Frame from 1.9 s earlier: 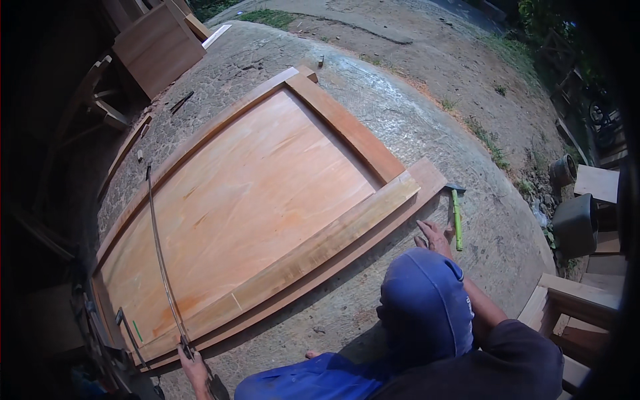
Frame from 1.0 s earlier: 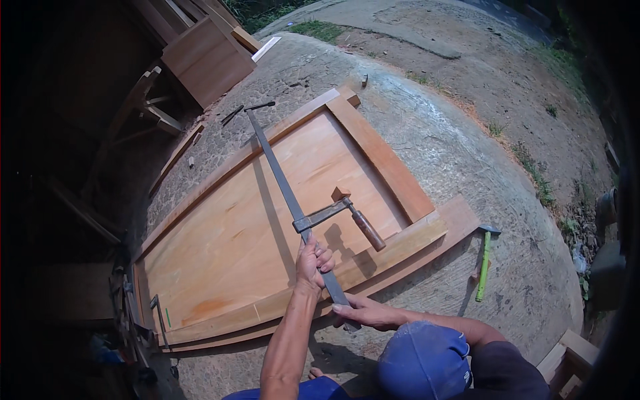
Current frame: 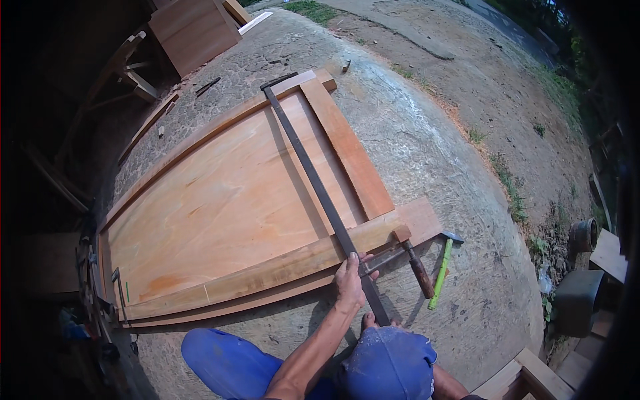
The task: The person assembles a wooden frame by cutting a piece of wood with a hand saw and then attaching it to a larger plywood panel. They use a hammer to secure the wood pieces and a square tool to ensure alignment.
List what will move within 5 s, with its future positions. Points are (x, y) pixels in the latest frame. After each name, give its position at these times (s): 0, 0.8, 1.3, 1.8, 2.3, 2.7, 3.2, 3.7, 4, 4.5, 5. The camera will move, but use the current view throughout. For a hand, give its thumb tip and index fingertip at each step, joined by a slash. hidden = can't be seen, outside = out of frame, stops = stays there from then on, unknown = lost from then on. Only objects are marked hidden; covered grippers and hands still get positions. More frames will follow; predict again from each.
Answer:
long metal bar clamp with wooden handle: (318, 188) (318, 201) (314, 209) (318, 216) (316, 217) (318, 215) (315, 217) (311, 198) (311, 198) (313, 207) (315, 217)
left hand: (350, 252)/(362, 253) (349, 269)/(359, 274) (352, 276)/(354, 284) (357, 285)/(359, 297) (357, 292)/(357, 306) (352, 281)/(351, 295) (347, 278)/(349, 291) (351, 280)/(353, 300) (353, 279)/(357, 297) (356, 279)/(356, 291) (351, 277)/(351, 293)
right hand: (377, 340)/(377, 338) (364, 335)/(365, 330) (357, 340)/(361, 329) (358, 346)/(364, 323) (358, 351)/(358, 336) (369, 346)/(365, 340) (407, 322)/(411, 312) (371, 330)/(368, 325) (363, 329)/(364, 322) (358, 334)/(361, 327) (388, 333)/(399, 330)

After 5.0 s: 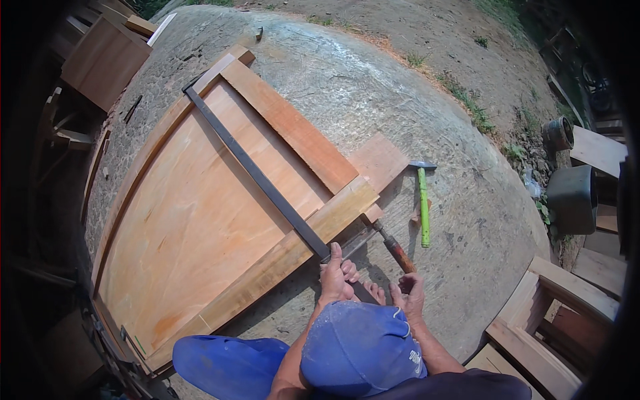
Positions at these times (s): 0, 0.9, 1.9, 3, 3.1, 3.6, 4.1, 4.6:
right hand: (391, 285)/(401, 278) (396, 258)/(394, 249) (381, 259)/(382, 255) (380, 261)/(387, 256) (379, 254)/(392, 244) (383, 267)/(385, 258) stops

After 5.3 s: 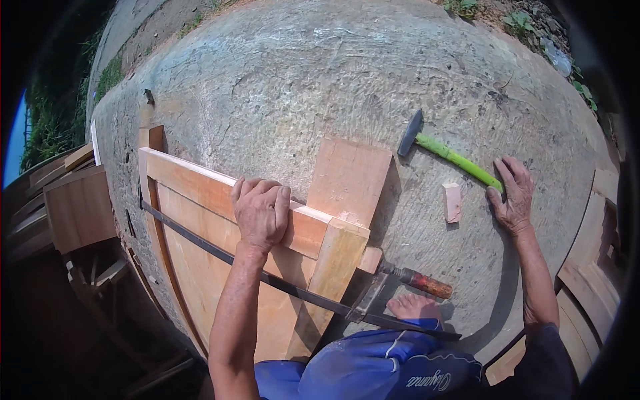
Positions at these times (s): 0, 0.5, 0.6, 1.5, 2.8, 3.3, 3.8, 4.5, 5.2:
long metal bar clamp with wooden handle: (275, 282) (265, 256) (267, 257) (254, 258) (267, 271) (269, 269) (270, 271) (273, 265) (254, 253)
wood-framed plywood panel: (210, 285) (201, 266) (203, 267) (215, 301) (225, 294) stops
left hand: (287, 187)/(284, 191) (278, 199)/(279, 203) (280, 198)/(279, 203) (411, 250)/(382, 248) (332, 296)/(353, 283) (333, 286)/(361, 276) (339, 285)/(365, 280) (338, 283)/(365, 277) (347, 277)/(366, 278)
right hand: (490, 186)/(498, 161) (493, 199)/(503, 172) (495, 198)/(504, 171) (421, 289)/(405, 275) (411, 274)/(404, 242) (419, 280)/(403, 245) (412, 264)/(398, 248) (372, 237)/(371, 222) (428, 262)/(425, 242)

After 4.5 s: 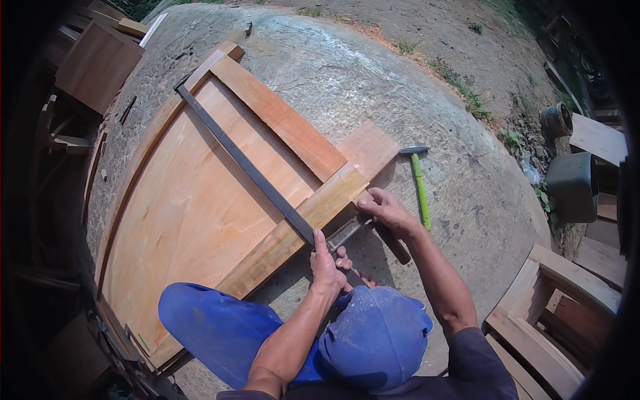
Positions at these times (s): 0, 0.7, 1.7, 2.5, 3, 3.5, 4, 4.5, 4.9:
long metal bar clamp with wooden handle: (268, 190) (250, 175) (262, 189) (262, 182) (258, 179) (256, 180) (253, 176) stops
left hand: (314, 229)/(334, 240) (321, 231)/(332, 244) (324, 232)/(330, 244) (388, 206)/(361, 210) (388, 215)/(366, 211) stops
right hand: (361, 200)/(358, 199) (388, 248)/(393, 228) (381, 246)/(389, 227) (381, 241)/(389, 233) (378, 252)/(379, 242) (377, 250)/(386, 230) stops

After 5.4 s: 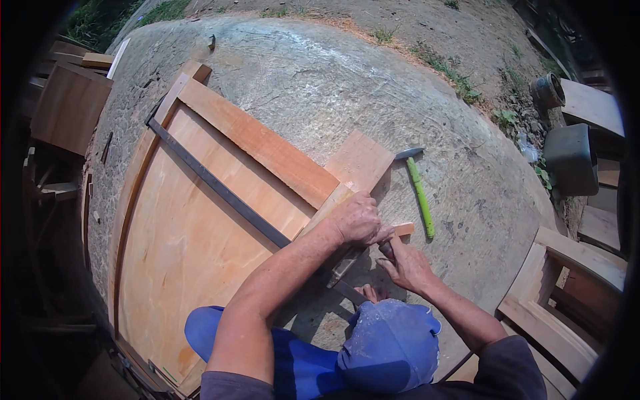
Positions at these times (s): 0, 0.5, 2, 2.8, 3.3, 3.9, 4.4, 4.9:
long metal bar clamp with wooden handle: (245, 211) (254, 220) (255, 218) (255, 220) (254, 216) (242, 215) stops
hammer with green handle: (418, 189) (418, 189) (380, 224) (401, 217) (426, 236) stops
left hand: (386, 232)/(365, 227) (371, 225)/(365, 214) (362, 259)/(348, 254) (363, 257)/(347, 255) (383, 224)/(370, 214) (383, 224)/(370, 226) stops
right hand: (384, 262)/(392, 233) (394, 232)/(404, 206) (391, 252)/(388, 220) (404, 243)/(408, 215) (386, 264)/(392, 244) (381, 264)/(387, 249) (382, 265)/(388, 252) (381, 267)/(384, 249)

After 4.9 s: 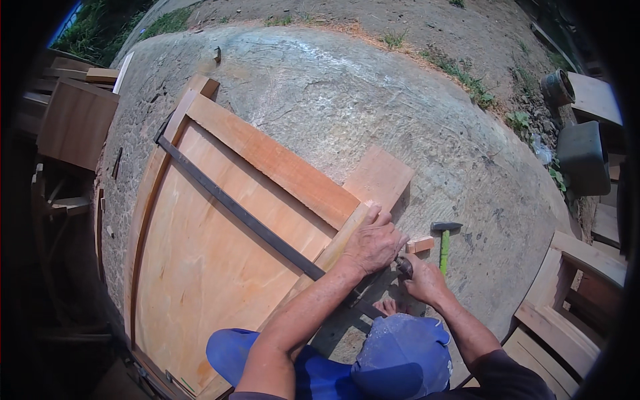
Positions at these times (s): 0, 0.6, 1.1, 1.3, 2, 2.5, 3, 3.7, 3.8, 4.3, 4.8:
long metal bar clamp with wooden handle: (260, 230) (260, 234) (268, 229) (272, 238) (262, 215) (249, 216) (255, 222) (244, 210) (244, 205) (230, 206) (227, 207)
hammer with green handle: (444, 249) (444, 249) (444, 249) (446, 249) (417, 225) (381, 220) (376, 245) (386, 192) (364, 162) (206, 103) (285, 91)
wood-framed plywood panel: (200, 254) (200, 254) (204, 249) (200, 244) (199, 237) (199, 236) (202, 240) (194, 244) (192, 243) (193, 243) (194, 248)
left hand: (404, 239)/(391, 240) (404, 239)/(391, 240) (349, 183)/(343, 178) (339, 173)/(327, 176) (340, 179)/(326, 190) (347, 178)/(329, 192) (351, 176)/(335, 191) (350, 177)/(339, 189) (353, 183)/(346, 191) (353, 189)/(352, 190) (349, 193)/(339, 203)
right hand: (401, 281)/(404, 262) (404, 282)/(410, 276) (418, 264)/(425, 246) (436, 253)/(451, 236) (417, 245)/(421, 221) (400, 239)/(377, 212) (398, 252)/(367, 232) (394, 212)/(395, 191) (374, 184)/(373, 166) (243, 117)/(219, 103) (298, 112)/(296, 93)

